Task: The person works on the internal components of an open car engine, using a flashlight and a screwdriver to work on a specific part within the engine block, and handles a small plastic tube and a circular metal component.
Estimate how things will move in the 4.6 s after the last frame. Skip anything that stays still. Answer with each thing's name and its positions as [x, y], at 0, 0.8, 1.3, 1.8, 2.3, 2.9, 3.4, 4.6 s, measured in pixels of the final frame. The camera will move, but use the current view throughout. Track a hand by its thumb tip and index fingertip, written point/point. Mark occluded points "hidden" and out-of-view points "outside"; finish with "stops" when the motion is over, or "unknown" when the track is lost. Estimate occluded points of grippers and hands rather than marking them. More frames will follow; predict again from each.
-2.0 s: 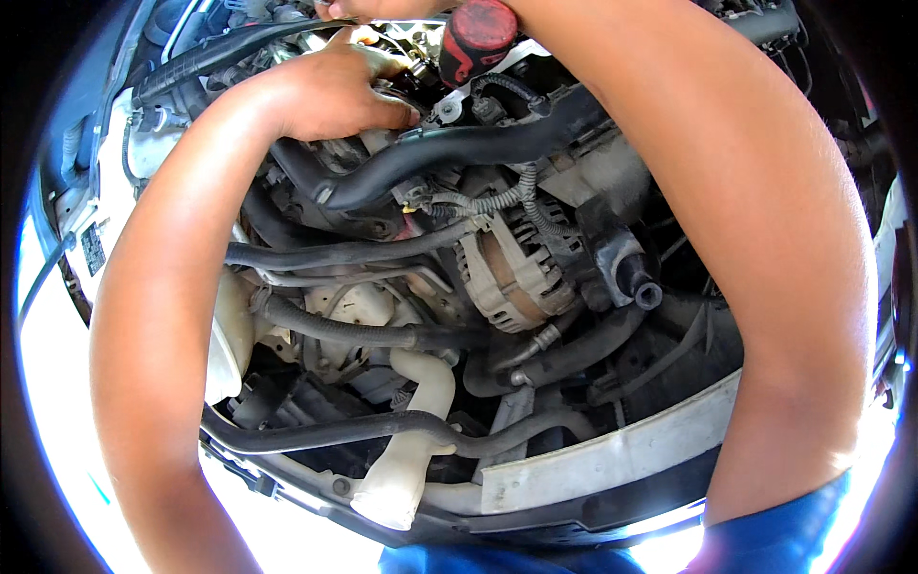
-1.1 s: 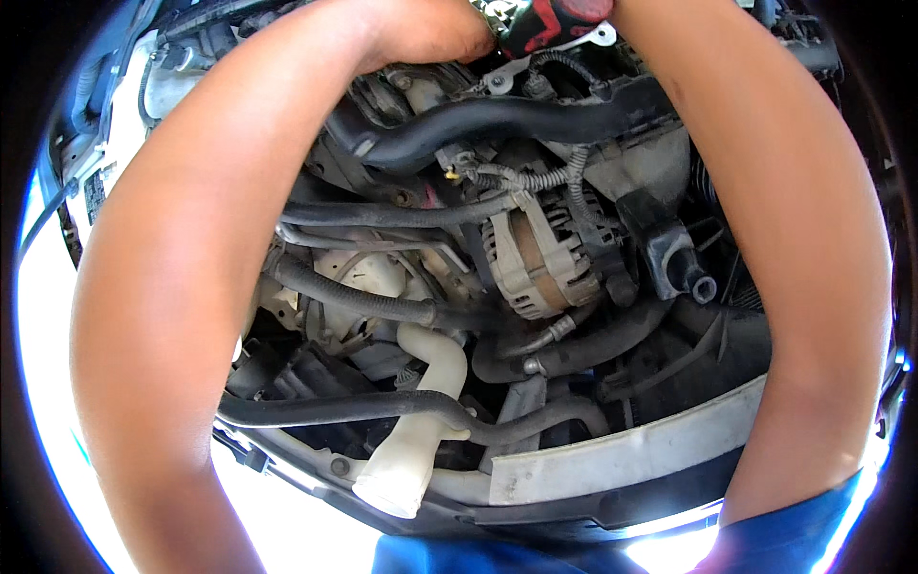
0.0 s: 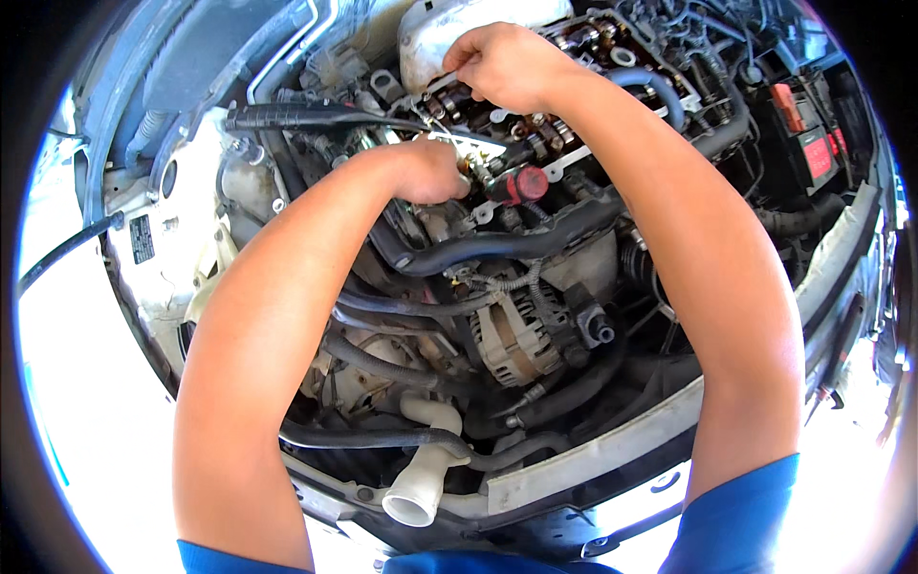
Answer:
red and black screwdriver: [516, 187] [516, 187] [520, 184] [522, 176] [524, 154] [523, 205] [491, 263] [597, 132]
slim black bar flashlight: [351, 118] [378, 128] [463, 138] [464, 145] [470, 144] [460, 135] [334, 117] [415, 126]
left hand: [458, 190]/[446, 175] [381, 125]/[420, 87] [432, 127]/[450, 121] [430, 128]/[444, 120] [419, 132]/[432, 133] [429, 139]/[441, 139] [434, 145]/[447, 148] [313, 136]/[361, 94]
right hand: [464, 72]/[455, 65] [594, 219]/[590, 152] [503, 216]/[521, 179] [500, 204]/[513, 177] [508, 182]/[527, 162] [497, 218]/[521, 206] [493, 267]/[499, 237] [619, 104]/[633, 108]

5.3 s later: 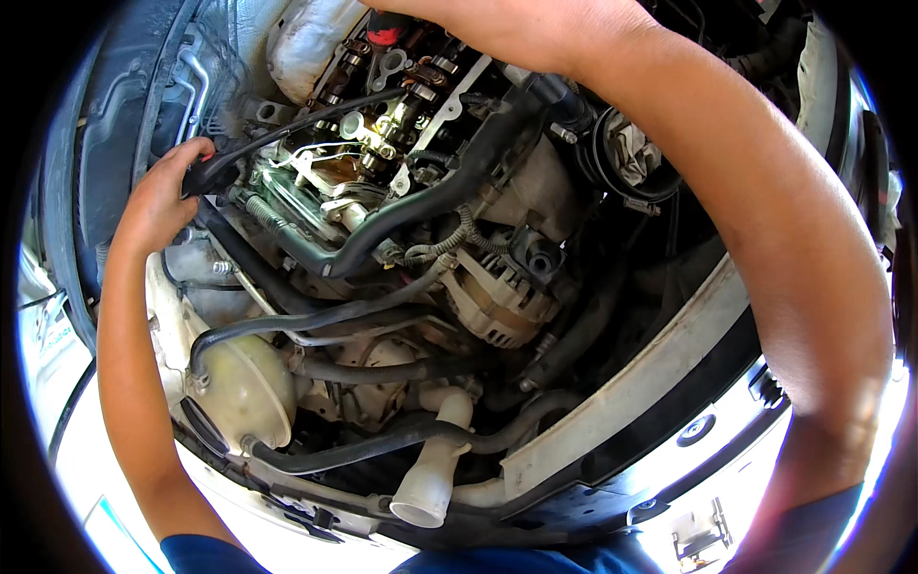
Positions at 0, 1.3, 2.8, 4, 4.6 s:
red and black screwdriver: [387, 26] [356, 32] [355, 78] [365, 49] [427, 1]
slim black bar flashlight: [265, 141] [323, 95] [312, 139] [346, 122] [338, 101]
left hand: [183, 200]/[205, 145] [227, 140]/[253, 94] [237, 103]/[259, 76] [242, 114]/[278, 73] [331, 157]/[332, 150]
right hand: outside outside [354, 7]/[379, 4] [369, 12]/[428, 1] [389, 12]/outside

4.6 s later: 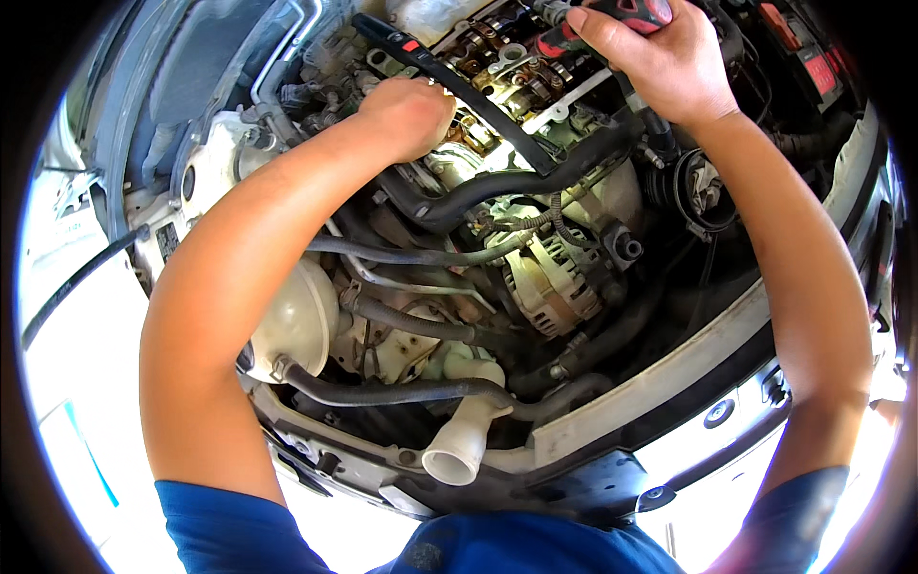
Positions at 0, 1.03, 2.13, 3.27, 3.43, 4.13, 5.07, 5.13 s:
red and black screwdriver: [602, 23] [593, 25] [584, 30] [585, 38] [583, 38] [576, 29] stops
right hand: [574, 18]/[588, 12] [553, 34]/[573, 22] [549, 37]/[575, 34] [550, 46]/[573, 36] [547, 45]/[573, 35] [540, 45]/[566, 33] stops

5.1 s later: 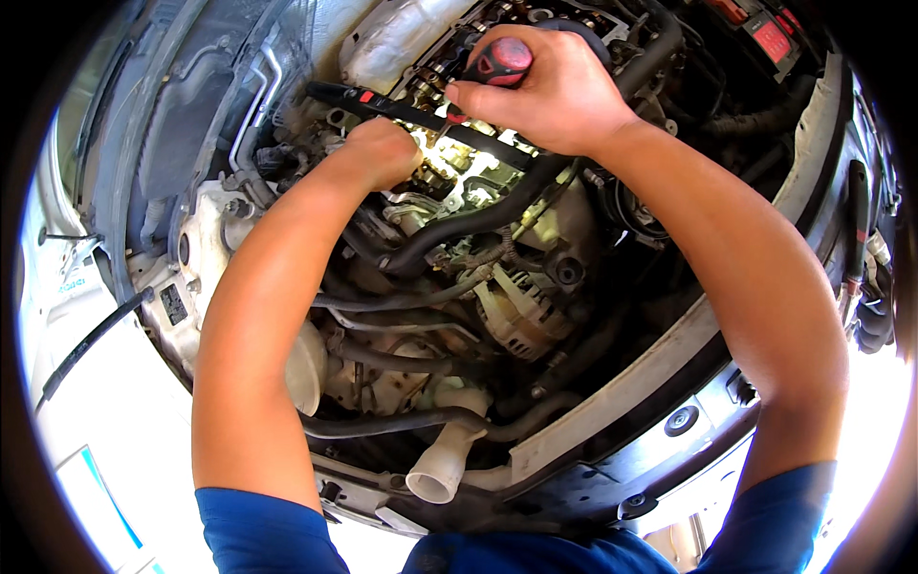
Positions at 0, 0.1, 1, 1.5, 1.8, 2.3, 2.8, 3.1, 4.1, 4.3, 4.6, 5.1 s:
red and black screwdriver: [489, 70] [495, 69] [497, 70] [496, 71] [496, 66] [451, 141] outside hidden hidden hidden hidden hidden
left hand: [403, 176]/[394, 167] [403, 169]/[397, 164] [403, 174]/[395, 169] [411, 173]/[397, 166] [419, 176]/[402, 167] [407, 166]/[403, 159] [425, 163]/[415, 154] [414, 170]/[409, 159] [414, 174]/[410, 159] [413, 173]/[404, 159] [411, 168]/[408, 159] [411, 169]/[408, 166]
right hand: [456, 98]/[483, 76] [461, 99]/[486, 76] [457, 95]/[485, 73] [459, 95]/[482, 75] [465, 94]/[507, 76] [452, 115]/[467, 98] [711, 60]/outside unknown

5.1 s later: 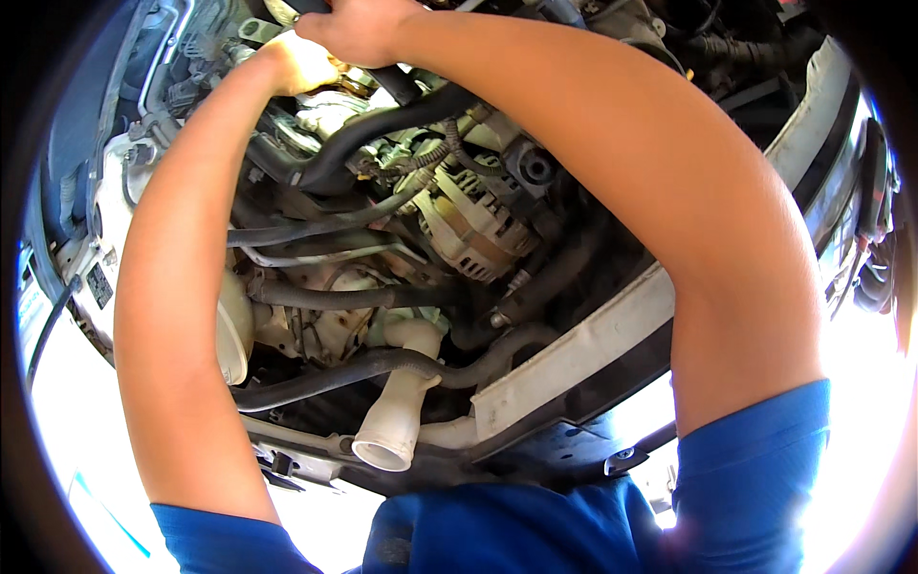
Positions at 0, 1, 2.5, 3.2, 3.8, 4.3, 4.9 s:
slim black bar flashlight: [316, 9] [391, 88] [398, 79] [397, 83] [398, 79] [394, 83] outside
left hand: [335, 73]/[333, 71] [342, 68]/[342, 59] [343, 62]/[331, 40] [347, 63]/[332, 47] [348, 60]/[329, 46] [347, 55]/[336, 48] [326, 58]/[338, 53]
right hand: [302, 26]/[332, 7] [310, 24]/[337, 12] [302, 27]/[331, 12] [309, 24]/[332, 11] [311, 26]/[330, 10] [317, 26]/[340, 13] [334, 16]/[355, 12]

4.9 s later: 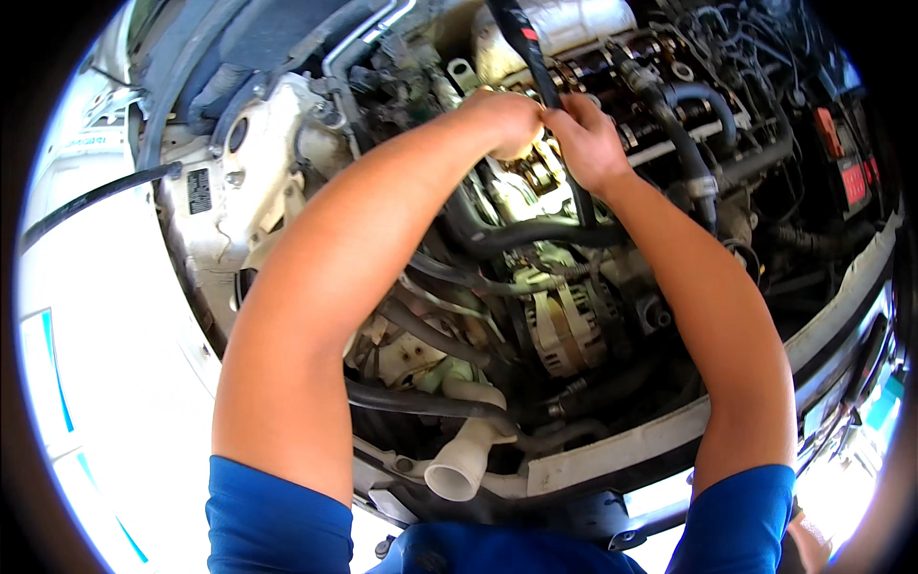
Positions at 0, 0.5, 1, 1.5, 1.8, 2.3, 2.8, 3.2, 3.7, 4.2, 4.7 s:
slim black bar flashlight: [544, 80] [544, 78] [562, 83] [529, 78] [519, 71] [542, 89] [585, 168] [518, 75] [533, 83] [539, 94] [532, 67]
thin white plastic tube: hidden hidden hidden hidden hidden hidden [508, 103] [509, 133] [511, 144] [481, 154] [503, 162]
left hand: [511, 136]/[518, 135] [526, 127]/[514, 124] [559, 109]/[532, 124] [536, 103]/[521, 116] [528, 103]/[519, 113] [501, 127]/[500, 114] [517, 145]/[516, 134] [507, 151]/[518, 142] [506, 144]/[522, 132] [510, 138]/[521, 136] [510, 151]/[509, 144]
right hand: [545, 112]/[552, 113] [547, 119]/[551, 113] [556, 125]/[558, 113] [538, 136]/[556, 92] [530, 123]/[545, 83] [525, 108]/[541, 84] [523, 107]/[542, 79] [517, 111]/[534, 88] [523, 115]/[532, 91] [529, 116]/[544, 97] [532, 104]/[550, 74]

